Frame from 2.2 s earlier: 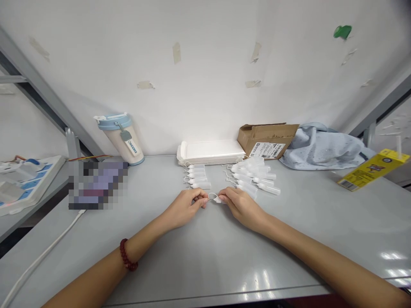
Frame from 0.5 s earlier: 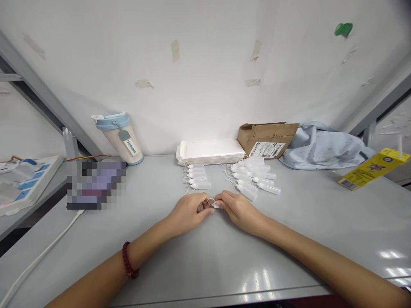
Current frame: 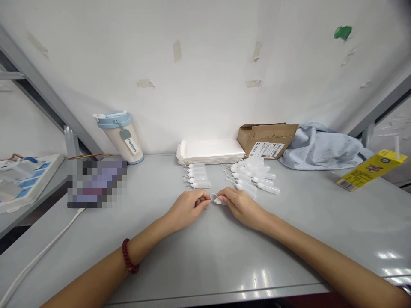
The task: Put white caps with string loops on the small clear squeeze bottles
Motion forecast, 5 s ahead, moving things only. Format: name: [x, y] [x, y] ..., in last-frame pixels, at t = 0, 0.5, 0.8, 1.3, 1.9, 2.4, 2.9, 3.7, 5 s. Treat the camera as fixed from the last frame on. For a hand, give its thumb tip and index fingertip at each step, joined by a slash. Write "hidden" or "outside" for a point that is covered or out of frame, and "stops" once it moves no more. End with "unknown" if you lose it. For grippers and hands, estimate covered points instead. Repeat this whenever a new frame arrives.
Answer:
small clear squeeze bottle with white cap: [221, 201] [220, 203] [219, 203] [215, 188] [198, 173] stops
small clear squeeze bottle with white cap: [247, 189] [247, 189] [247, 189] hidden hidden [244, 191] [232, 192] [224, 192] [223, 198]
left hand: [209, 201]/[210, 206] [208, 203]/[208, 210] [209, 203]/[209, 209] [202, 189]/[201, 193] [189, 173]/[188, 177] [186, 174]/[183, 168] [199, 185]/[200, 178] [204, 187]/[206, 185] [208, 196]/[213, 202]
right hand: [221, 197]/[217, 201] [219, 199]/[215, 203] [218, 199]/[215, 203] [225, 192]/[224, 186] [233, 190]/[240, 187] [236, 192]/[242, 188] [231, 194]/[231, 191] [226, 190]/[219, 192] [224, 195]/[218, 199]

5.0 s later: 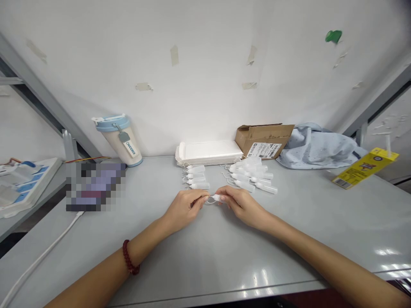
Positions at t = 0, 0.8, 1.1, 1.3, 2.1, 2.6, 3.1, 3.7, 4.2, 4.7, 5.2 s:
small clear squeeze bottle with white cap: [222, 198] [219, 192] [218, 194] [219, 197] [215, 198] [216, 203] [216, 200] [219, 195] [203, 178] [197, 175] [196, 175]
small clear squeeze bottle with white cap: [245, 186] [245, 186] [245, 186] [245, 186] [245, 186] [245, 186] [245, 186] [245, 186] [243, 186] [242, 186] [233, 189]
left hand: [207, 197]/[212, 203] [205, 191]/[206, 197] [206, 193]/[204, 200] [208, 196]/[207, 204] [203, 188]/[204, 200] [208, 199]/[204, 208] [207, 196]/[205, 204] [201, 188]/[203, 196] [190, 179]/[192, 186] [186, 176]/[188, 180] [185, 178]/[181, 166]
right hand: [222, 195]/[217, 200] [222, 194]/[217, 192] [224, 193]/[218, 194] [224, 195]/[218, 198] [221, 198]/[215, 198] [219, 206]/[213, 203] [219, 202]/[213, 197] [221, 196]/[216, 192] [230, 185]/[230, 181] [238, 188]/[242, 184] [231, 191]/[231, 189]

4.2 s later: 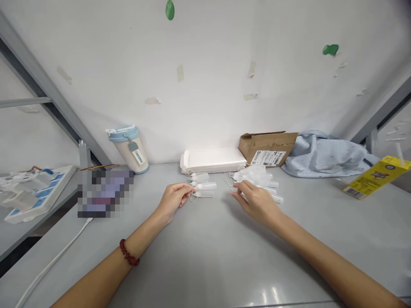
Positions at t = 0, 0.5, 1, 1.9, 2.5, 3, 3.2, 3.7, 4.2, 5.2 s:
small clear squeeze bottle with white cap: [248, 194] [246, 194] [237, 197] [229, 210] stops
left hand: [194, 187]/[196, 194] [191, 184]/[192, 188] [189, 186]/[186, 174] [210, 198]/[207, 207] [212, 201]/[214, 205] [211, 200]/[212, 209] [211, 201]/[210, 210] [212, 202]/[211, 209] [212, 203]/[211, 210] [212, 203]/[213, 213]
right hand: [233, 193]/[234, 190] [242, 197]/[246, 193] [235, 200]/[235, 198] [224, 209]/[222, 210] [223, 211]/[221, 209] stops

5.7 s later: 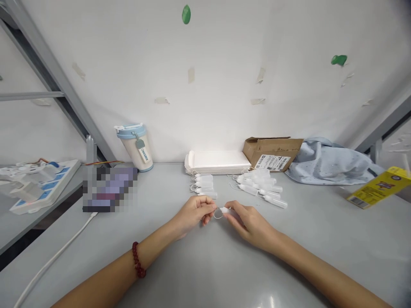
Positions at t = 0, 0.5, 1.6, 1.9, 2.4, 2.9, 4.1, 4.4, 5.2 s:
small clear squeeze bottle with white cap: [231, 212] [229, 215] [230, 211] [227, 215] [227, 215] [227, 213] [208, 190] stops
small clear squeeze bottle with white cap: [249, 189] [249, 189] [249, 189] [249, 189] [249, 189] [249, 189] [244, 193] [236, 193] [228, 203]
left hand: [217, 205]/[215, 212] [219, 211]/[216, 216] [218, 205]/[218, 214] [218, 212]/[217, 220] [217, 210]/[218, 220] [217, 205]/[212, 213] [207, 195]/[208, 201] stops
right hand: [226, 215]/[224, 210] [225, 217]/[223, 214] [225, 215]/[224, 209] [224, 219]/[221, 214] [223, 221]/[220, 213] [223, 219]/[223, 209] [245, 197]/[243, 195] [238, 195]/[235, 193] [232, 197]/[229, 199]

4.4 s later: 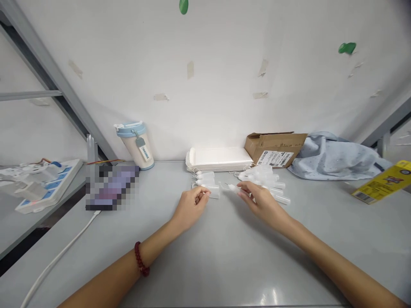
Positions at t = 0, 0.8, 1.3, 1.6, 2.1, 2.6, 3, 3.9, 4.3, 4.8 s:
small clear squeeze bottle with white cap: [238, 190] [230, 200] [230, 203] [230, 203] [230, 204] [230, 205] stops
left hand: [209, 194]/[210, 198] [211, 194]/[212, 196] [212, 195]/[213, 197] [214, 195]/[217, 201] [213, 195]/[213, 204] [213, 195]/[213, 204] [213, 195]/[214, 204] [214, 200]/[214, 208] [215, 203]/[215, 211] [217, 201]/[216, 205]
right hand: [241, 192]/[237, 190] [234, 194]/[231, 196] [234, 195]/[231, 198] [233, 195]/[231, 198] [233, 197]/[230, 198] [232, 198]/[229, 200] [232, 198]/[229, 200] [233, 199]/[233, 200] [232, 201]/[233, 203] [234, 196]/[232, 204]

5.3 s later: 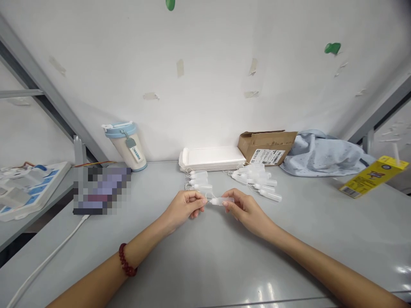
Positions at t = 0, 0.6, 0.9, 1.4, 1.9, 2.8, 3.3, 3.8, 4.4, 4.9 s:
small clear squeeze bottle with white cap: [222, 201] [220, 204] [221, 204] [221, 202] [221, 205] [206, 199] stops
left hand: [208, 199]/[205, 206] [210, 201]/[206, 207] [209, 200]/[207, 208] [209, 202]/[207, 210] [210, 208]/[208, 215] [192, 204]/[191, 207] [194, 199]/[189, 204] [201, 204]/[199, 201] stops
right hand: [224, 201]/[222, 202] [222, 205]/[223, 209] [222, 204]/[222, 207] [222, 204]/[222, 205] [221, 205]/[220, 207] [222, 211]/[213, 205] [222, 212]/[214, 206] [241, 183]/[236, 179] [242, 186]/[237, 183] [240, 183]/[236, 181]

